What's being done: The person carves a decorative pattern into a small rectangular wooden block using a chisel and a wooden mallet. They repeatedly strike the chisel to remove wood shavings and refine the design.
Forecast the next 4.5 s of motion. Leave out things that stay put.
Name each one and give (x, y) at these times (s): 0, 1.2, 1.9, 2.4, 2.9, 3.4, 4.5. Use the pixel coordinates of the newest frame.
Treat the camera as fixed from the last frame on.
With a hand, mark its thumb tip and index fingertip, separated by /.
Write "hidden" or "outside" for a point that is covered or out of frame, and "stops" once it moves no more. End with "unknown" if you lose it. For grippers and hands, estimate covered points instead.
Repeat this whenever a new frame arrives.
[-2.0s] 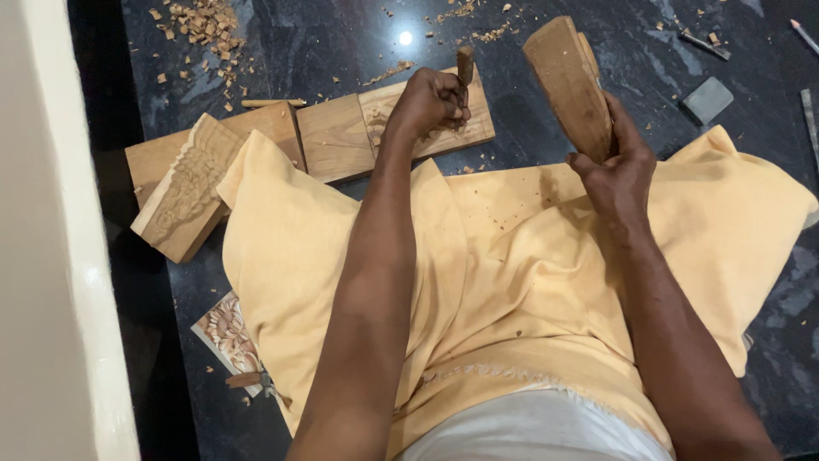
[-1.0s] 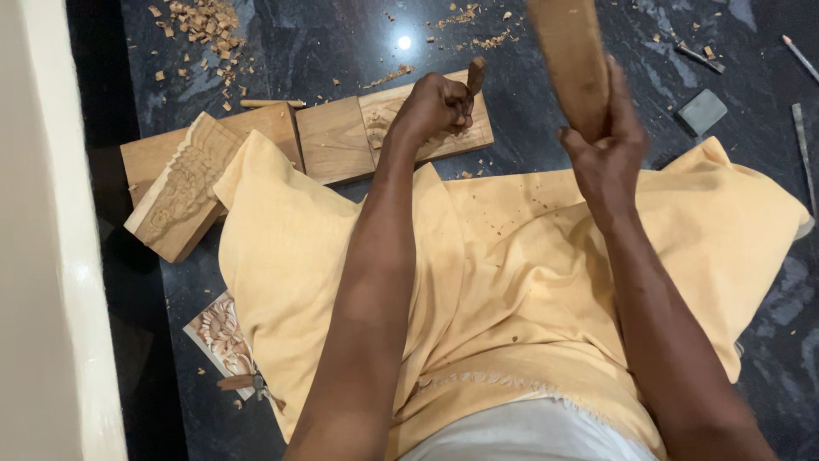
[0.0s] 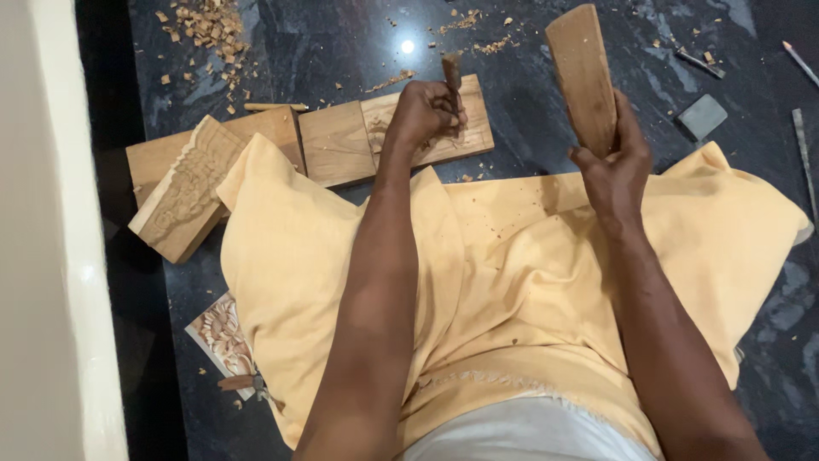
wooden block mallet: (584, 82) (571, 74) (548, 54) (588, 83) (575, 87) (590, 59) (560, 53)
small dark-handled chisel: (454, 86) (470, 89) (472, 97) (448, 85) (456, 88) (462, 86) (477, 96)
right hand: (571, 149)/(609, 85) (565, 145)/(605, 79) (565, 115)/(567, 53) (573, 155)/(607, 94) (565, 159)/(596, 98) (571, 128)/(620, 55) (569, 112)/(572, 52)

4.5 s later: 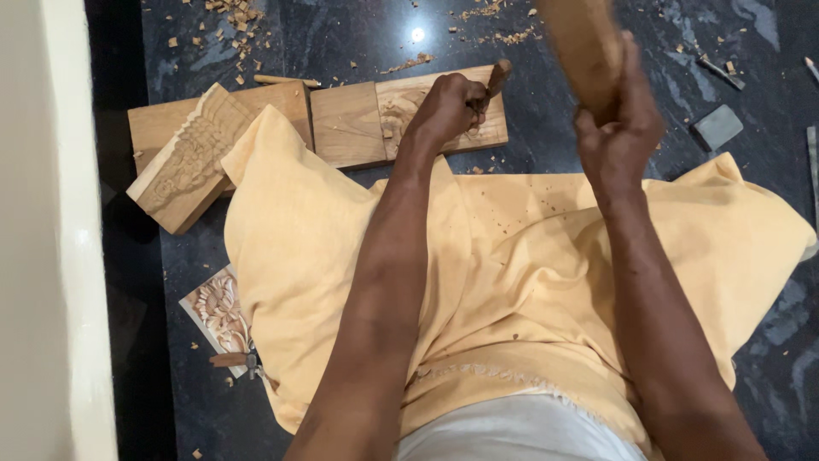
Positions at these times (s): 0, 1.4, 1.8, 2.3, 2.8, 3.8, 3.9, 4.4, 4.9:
wooden block mallet: (585, 49) (600, 72) (605, 66) (538, 65) (534, 75) (581, 71) (578, 71) (568, 72) (528, 50)
small dark-handled chisel: (493, 87) (462, 77) (469, 80) (480, 93) (483, 98) (453, 80) (455, 82) (451, 80) (465, 87)
left hand: (478, 104)/(484, 110) (462, 109)/(470, 98) (465, 106)/(474, 105) (462, 109)/(476, 106) (461, 109)/(477, 109) (448, 107)/(460, 95) stops
right hand: (587, 111)/(598, 49) (582, 140)/(627, 74) (582, 136)/(634, 67) (573, 118)/(593, 60) (569, 128)/(583, 65) (574, 137)/(621, 72) (573, 136)/(619, 72) (564, 138)/(608, 72) (558, 110)/(574, 41)

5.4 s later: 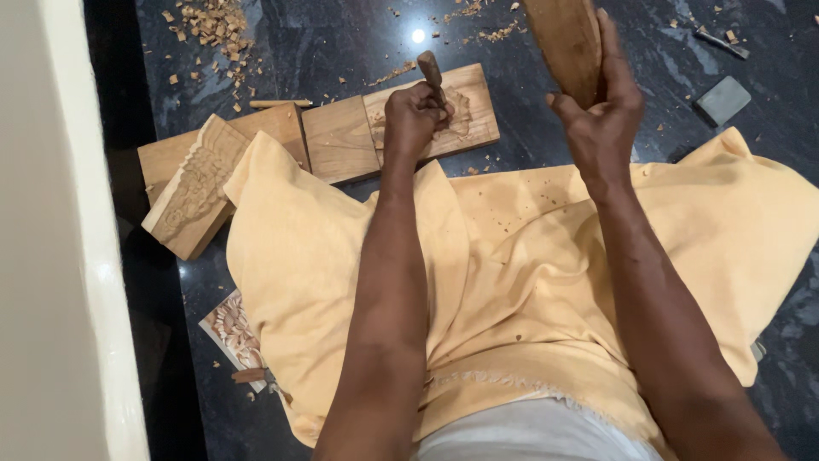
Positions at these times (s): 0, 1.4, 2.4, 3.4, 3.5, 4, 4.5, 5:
wooden block mallet: (567, 38) (509, 43) (559, 48) (552, 45) (552, 46) (559, 38) (498, 49) (549, 49)
small dark-handled chisel: (435, 82) (460, 88) (430, 78) (440, 83) (439, 82) (450, 87) (443, 89) (425, 83)
right hand: (552, 98)/(600, 21) (547, 97)/(557, 31) (556, 113)/(599, 38) (548, 113)/(589, 38) (547, 113)/(590, 36) (544, 95)/(583, 19) (544, 96)/(546, 37) (552, 114)/(588, 38)

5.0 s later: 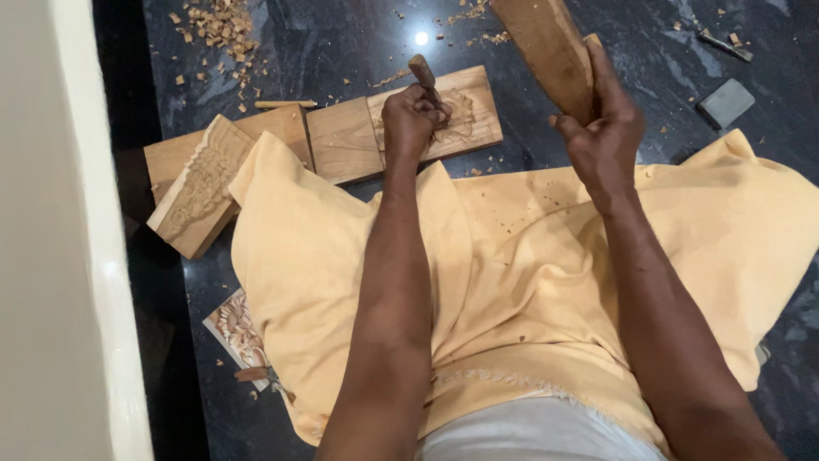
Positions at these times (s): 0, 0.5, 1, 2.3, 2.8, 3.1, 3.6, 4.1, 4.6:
wooden block mallet: (553, 51) (541, 49) (529, 54) (491, 41) (495, 54) (555, 43) (553, 48) (545, 47) (532, 42)
small dark-handled chisel: (429, 85) (438, 86) (437, 86) (453, 88) (463, 90) (424, 75) (438, 83) stops
left hand: (437, 113)/(441, 97) (442, 112)/(448, 95) (445, 113)/(450, 96) (445, 111)/(459, 102) (453, 104)/(462, 104) (440, 101)/(442, 80) (446, 111)/(449, 92) (441, 114)/(451, 91) (439, 114)/(452, 97)
right hand: (555, 116)/(592, 40) (546, 115)/(582, 38) (535, 118)/(569, 39) (537, 88)/(537, 23) (553, 87)/(545, 45) (552, 108)/(592, 27) (554, 110)/(592, 33) (550, 112)/(584, 34) (535, 103)/(568, 24)

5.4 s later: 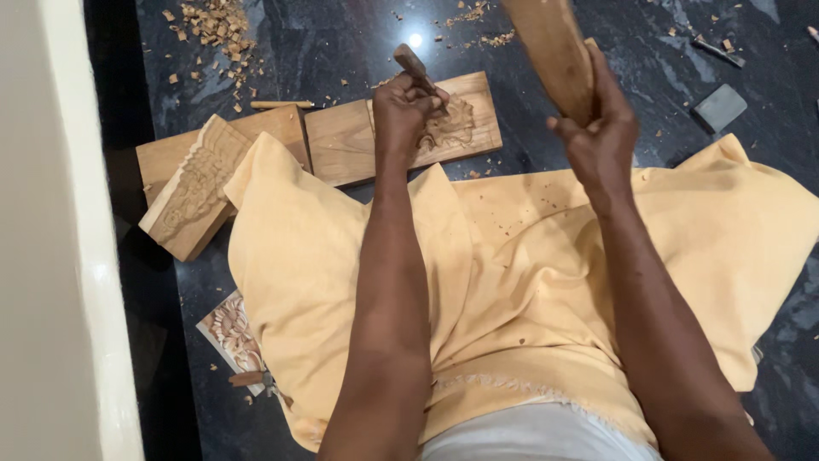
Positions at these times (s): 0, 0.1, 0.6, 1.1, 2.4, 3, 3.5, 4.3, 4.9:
wooden block mallet: (554, 51) (566, 54) (572, 57) (520, 48) (558, 50) (523, 39) (539, 35) (582, 87) (531, 122)
small dark-handled chisel: (421, 74) (429, 81) (440, 85) (446, 84) (443, 89) (438, 91) (442, 93) (379, 98) (370, 105)
left hand: (441, 99)/(442, 83) (442, 105)/(445, 89) (446, 112)/(452, 100) (448, 113)/(456, 102) (441, 116)/(452, 103) (440, 117)/(451, 103) (438, 116)/(449, 100) (401, 96)/(394, 95) (374, 96)/(363, 90)
right hand: (553, 119)/(588, 42) (564, 121)/(604, 46) (564, 118)/(607, 44) (541, 100)/(559, 24) (559, 106)/(594, 31) (552, 94)/(559, 18) (550, 85)/(569, 12) (572, 158)/(609, 90) (541, 174)/(556, 131)

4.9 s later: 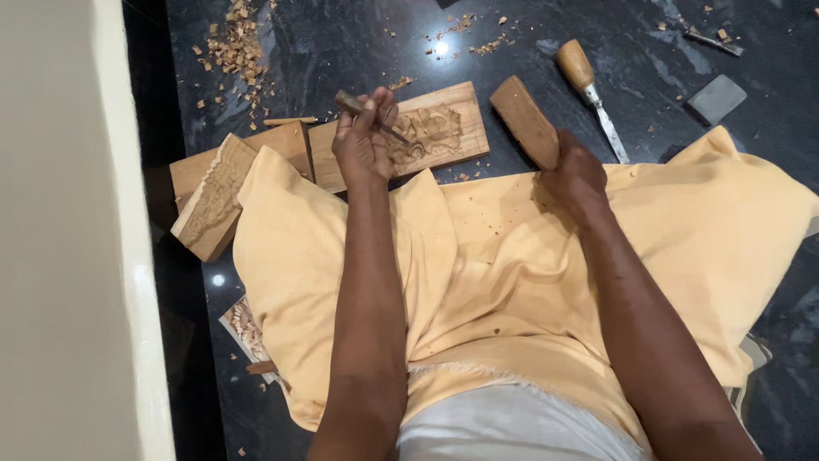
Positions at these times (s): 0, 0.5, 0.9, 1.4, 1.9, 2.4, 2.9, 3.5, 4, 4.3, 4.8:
wooden block mallet: (529, 124) (547, 134) (547, 134) (542, 127) (534, 127) (541, 90) (461, 73) (555, 80) (544, 82) (551, 71) (546, 73)
small dark-handled chisel: (371, 117) (362, 92) (362, 106) (410, 114) (421, 118) (429, 112) (439, 110) (420, 113) (430, 113) (440, 114) (411, 110)
left hand: (373, 108)/(364, 103) (354, 69)/(351, 61) (363, 83)/(352, 75) (413, 96)/(409, 90) (428, 100)/(429, 94) (446, 104)/(444, 103) (453, 111)/(456, 106) (431, 102)/(431, 104) (444, 111)/(440, 108) (450, 119)/(443, 116) (427, 103)/(423, 100)
right hand: (541, 174)/(555, 132) (484, 164)/(478, 131) (495, 166)/(487, 150) (563, 163)/(573, 136) (543, 178)/(564, 147) (543, 162)/(562, 128) (520, 118)/(520, 49) (557, 150)/(582, 87) (551, 151)/(574, 86) (538, 118)/(576, 48) (551, 148)/(583, 74)

